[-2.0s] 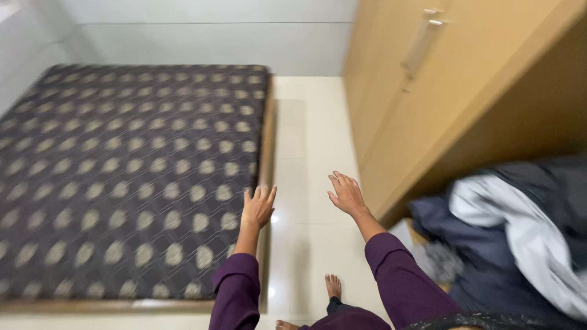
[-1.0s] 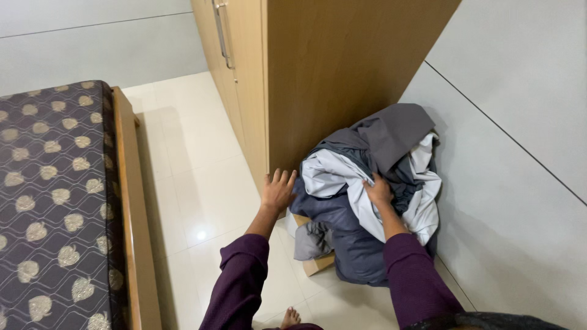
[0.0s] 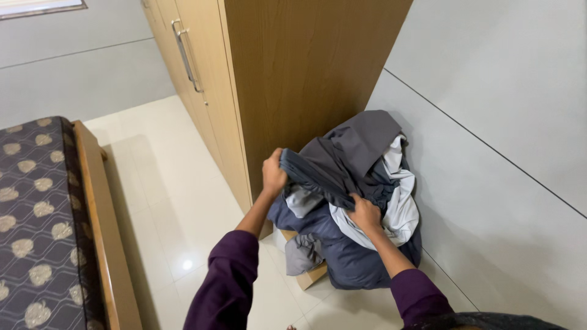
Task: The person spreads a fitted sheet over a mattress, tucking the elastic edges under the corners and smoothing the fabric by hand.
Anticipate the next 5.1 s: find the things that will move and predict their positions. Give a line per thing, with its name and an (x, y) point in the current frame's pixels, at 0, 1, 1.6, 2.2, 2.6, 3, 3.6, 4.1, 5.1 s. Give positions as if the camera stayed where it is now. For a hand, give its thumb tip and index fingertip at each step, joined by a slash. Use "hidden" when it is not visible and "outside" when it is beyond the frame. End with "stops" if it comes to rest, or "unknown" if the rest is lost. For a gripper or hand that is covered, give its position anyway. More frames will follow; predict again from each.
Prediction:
grey fitted sheet with blue elastic edge: (353, 172) (411, 202) (405, 217) (409, 212) (420, 216) (348, 232) (215, 275) (206, 285) outside
left hand: (284, 159)/(285, 152) (335, 204)/(338, 178) (362, 213)/(385, 195) (369, 218)/(370, 216) (361, 219)/(363, 215) (268, 226)/(270, 218) (111, 255)/(106, 252) (152, 243)/(153, 226) outside
right hand: (344, 209)/(352, 191) (430, 232)/(424, 223) (418, 264)/(426, 243) (429, 251)/(429, 240) (428, 249)/(422, 238) (349, 225)/(347, 211) (237, 222)/(233, 209) (240, 215)/(237, 203) outside

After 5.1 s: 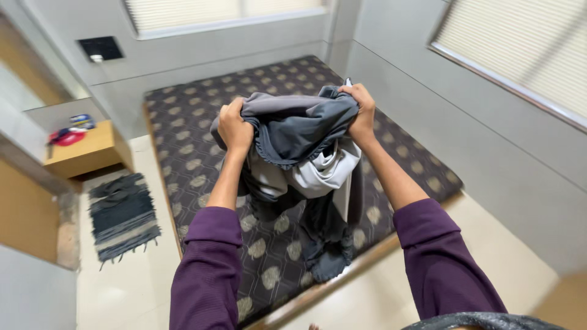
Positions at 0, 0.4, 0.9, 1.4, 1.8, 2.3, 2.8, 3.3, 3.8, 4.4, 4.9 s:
grey fitted sheet with blue elastic edge: (295, 151) (267, 145) (265, 183) (259, 185) (263, 192) (264, 178) (251, 171) (245, 148) (254, 170) (254, 175) (249, 179)
left hand: (240, 115)/(245, 98) (212, 145)/(212, 121) (215, 228)/(216, 216) (187, 245)/(179, 235) (197, 276)/(191, 274) (283, 202)/(280, 194) (147, 174)/(145, 165) (95, 175)/(93, 172) (284, 199)/(273, 182) (203, 197)/(202, 195) (169, 197)/(165, 198)
right hand: (337, 104)/(341, 91) (303, 120)/(305, 99) (330, 193)/(326, 185) (353, 191)/(352, 187) (357, 190)/(363, 185) (285, 195)/(283, 190) (319, 168)/(312, 164) (333, 82)/(331, 85) (287, 188)/(277, 183) (297, 173)/(291, 167) (302, 137)/(299, 136)

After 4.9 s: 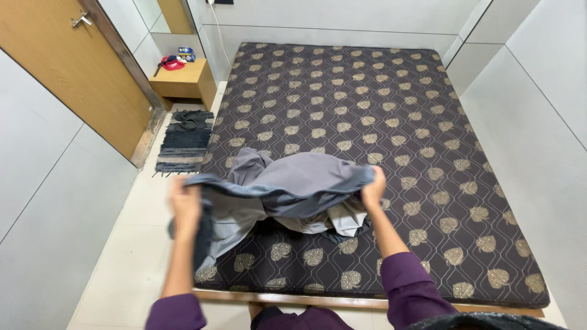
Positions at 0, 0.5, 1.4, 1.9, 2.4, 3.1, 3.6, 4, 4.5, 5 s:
grey fitted sheet with blue elastic edge: (280, 192) (287, 196) (268, 185) (282, 184) (294, 213) (291, 235) (285, 224) (286, 212) (298, 124) (293, 174)
left hand: (195, 179)/(193, 178) (259, 182)/(260, 175) (159, 152)/(162, 154) (205, 160)/(207, 156) (220, 223)/(215, 208) (221, 252)/(207, 221) (229, 252)/(224, 217) (231, 209)/(232, 207) (208, 139)/(195, 119) (186, 211)/(188, 206)
right hand: (368, 170)/(367, 167) (319, 192)/(315, 177) (388, 166)/(390, 176) (382, 146)/(389, 144) (439, 180)/(431, 176) (357, 242)/(359, 214) (321, 242)/(324, 209) (336, 207)/(337, 199) (387, 134)/(401, 124) (413, 225)/(414, 225)

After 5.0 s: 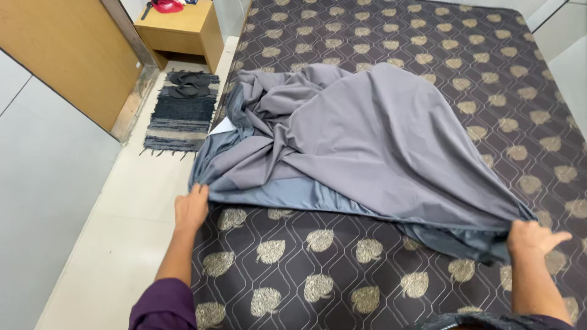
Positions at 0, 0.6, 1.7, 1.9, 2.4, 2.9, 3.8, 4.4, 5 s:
grey fitted sheet with blue elastic edge: (349, 151) (327, 171) (329, 267) (318, 284) (317, 274) (329, 261) (317, 263) (315, 295) (311, 292)
left hand: (203, 198)/(205, 191) (226, 272)/(222, 257) outside outside (203, 298)/(199, 282) (189, 287)/(182, 276) (195, 289)/(188, 290) outside (196, 292)/(206, 288)
right hand: (519, 223)/(516, 223) (370, 275)/(389, 262) outside outside outside outside (282, 303)/(284, 299) outside outside

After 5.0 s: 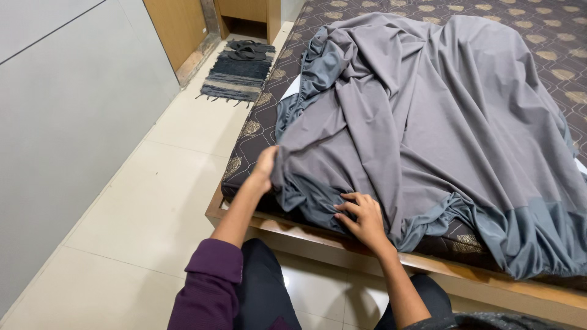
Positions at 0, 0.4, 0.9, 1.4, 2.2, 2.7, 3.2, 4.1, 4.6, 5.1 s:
grey fitted sheet with blue elastic edge: (422, 133) (400, 135) (396, 137) (409, 134) (407, 129) (399, 133) (405, 133) (413, 132) (417, 132) (417, 127)
left hand: (282, 146)/(289, 150) (209, 172)/(199, 170) (215, 173)/(220, 169) (256, 178)/(239, 164) (297, 149)/(284, 127) (308, 138)/(297, 115) (321, 154)/(310, 130) (325, 162)/(317, 140) stops
right hand: (336, 216)/(338, 208) (340, 210)/(341, 209) (348, 225)/(350, 230) (384, 216)/(396, 198) (393, 185)/(398, 167) (369, 170)/(373, 146) (375, 154)/(375, 134) (461, 258)/(466, 250) (480, 213)/(489, 201) (415, 176)/(419, 161)

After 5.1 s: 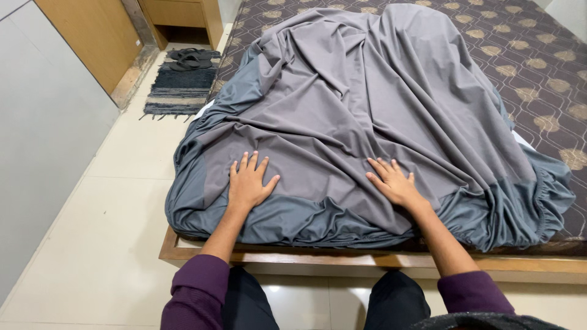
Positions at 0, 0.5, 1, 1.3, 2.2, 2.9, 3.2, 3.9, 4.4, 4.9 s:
grey fitted sheet with blue elastic edge: (362, 128) (357, 134) (351, 131) (359, 129) (358, 130) (349, 134) (345, 134) (335, 132) (341, 133) (333, 136)
left hand: (277, 178)/(265, 157) (278, 178)/(265, 157) (253, 147)/(242, 143) (241, 107)/(220, 90) (277, 95)/(267, 75) (180, 184)/(166, 186) (186, 196)/(177, 196) (133, 229)/(141, 227) (186, 207)/(178, 206) (160, 229)/(164, 221)
right hand: (369, 177)/(371, 160) (338, 169)/(346, 149) (304, 158)/(319, 144) (304, 159)/(319, 143) (305, 160)/(319, 140) (301, 160)/(314, 140) (303, 160)/(315, 140) stops

